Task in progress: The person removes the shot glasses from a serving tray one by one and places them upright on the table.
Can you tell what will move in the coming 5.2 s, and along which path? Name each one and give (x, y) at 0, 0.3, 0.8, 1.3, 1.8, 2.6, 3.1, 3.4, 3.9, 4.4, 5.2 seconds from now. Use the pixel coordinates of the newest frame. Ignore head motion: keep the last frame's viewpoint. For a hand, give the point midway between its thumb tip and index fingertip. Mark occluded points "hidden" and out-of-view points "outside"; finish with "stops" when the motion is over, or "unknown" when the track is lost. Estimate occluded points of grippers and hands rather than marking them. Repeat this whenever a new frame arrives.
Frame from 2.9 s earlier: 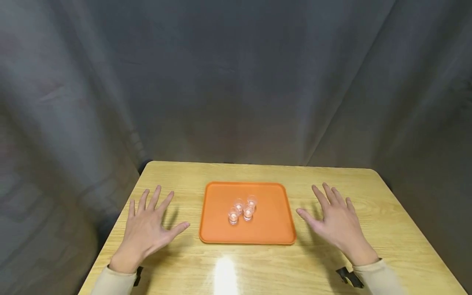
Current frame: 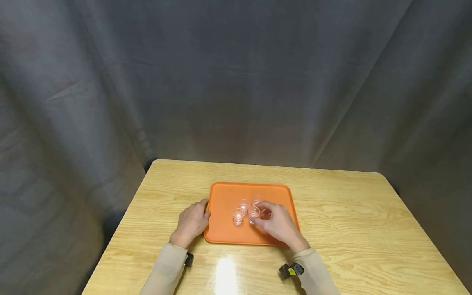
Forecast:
clear shot glass: (254, 216) (257, 215) (270, 213) (285, 210) (301, 205) (318, 204) stops
right hand: (255, 217) (258, 216) (273, 212) (288, 208) (307, 202) (324, 202) (325, 203) (325, 203) (324, 203) (325, 200) (323, 197)

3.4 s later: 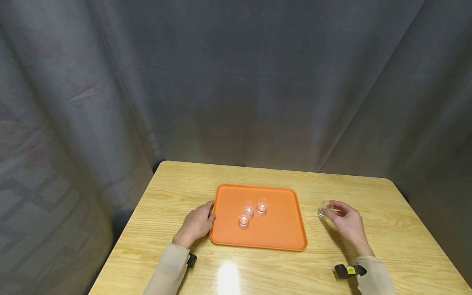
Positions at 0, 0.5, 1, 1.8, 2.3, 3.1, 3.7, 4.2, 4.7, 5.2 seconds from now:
right hand: (331, 207) (330, 208) (332, 204) (329, 201) (321, 198) (299, 201) (283, 205) (275, 207) (269, 206) (265, 206)

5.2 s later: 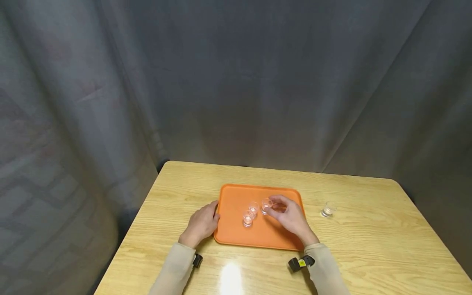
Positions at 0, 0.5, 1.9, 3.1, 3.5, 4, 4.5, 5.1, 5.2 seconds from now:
clear shot glass: (266, 206) (266, 207) (269, 206) (296, 207) (307, 210) (321, 212) (333, 215) (345, 215) (345, 214)
right hand: (269, 206) (269, 207) (272, 205) (302, 204) (314, 208) (327, 210) (340, 214) (355, 214) (356, 213)

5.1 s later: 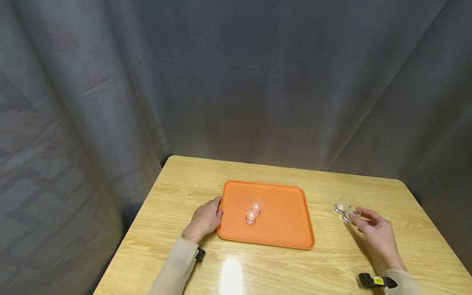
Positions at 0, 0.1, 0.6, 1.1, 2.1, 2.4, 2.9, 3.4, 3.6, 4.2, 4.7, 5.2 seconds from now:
right hand: (359, 214) (360, 213) (362, 211) (363, 210) (357, 202) (340, 203) (307, 208) (281, 211) (272, 212) (262, 207) (258, 207) (258, 207)

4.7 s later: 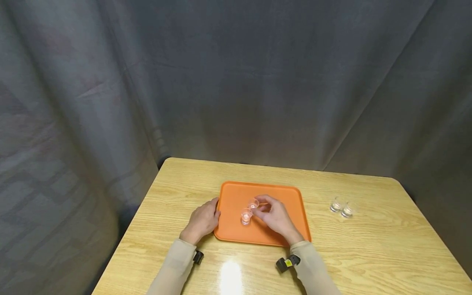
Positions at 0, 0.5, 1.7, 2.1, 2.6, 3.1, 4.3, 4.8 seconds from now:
clear shot glass: (253, 206) (253, 206) (255, 206) (255, 206) (263, 205) (274, 203) (305, 206) (319, 209)
right hand: (255, 207) (255, 207) (256, 206) (256, 205) (264, 203) (275, 201) (311, 203) (326, 207)

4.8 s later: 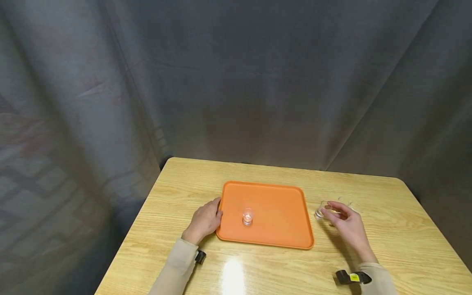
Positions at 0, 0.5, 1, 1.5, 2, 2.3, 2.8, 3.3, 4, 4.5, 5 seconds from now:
clear shot glass: (322, 210) (329, 212) (330, 212) stops
right hand: (329, 207) (335, 211) (337, 212) (341, 213) (343, 214) (343, 214) (347, 213) (345, 205) (303, 201) (285, 201) (262, 208)

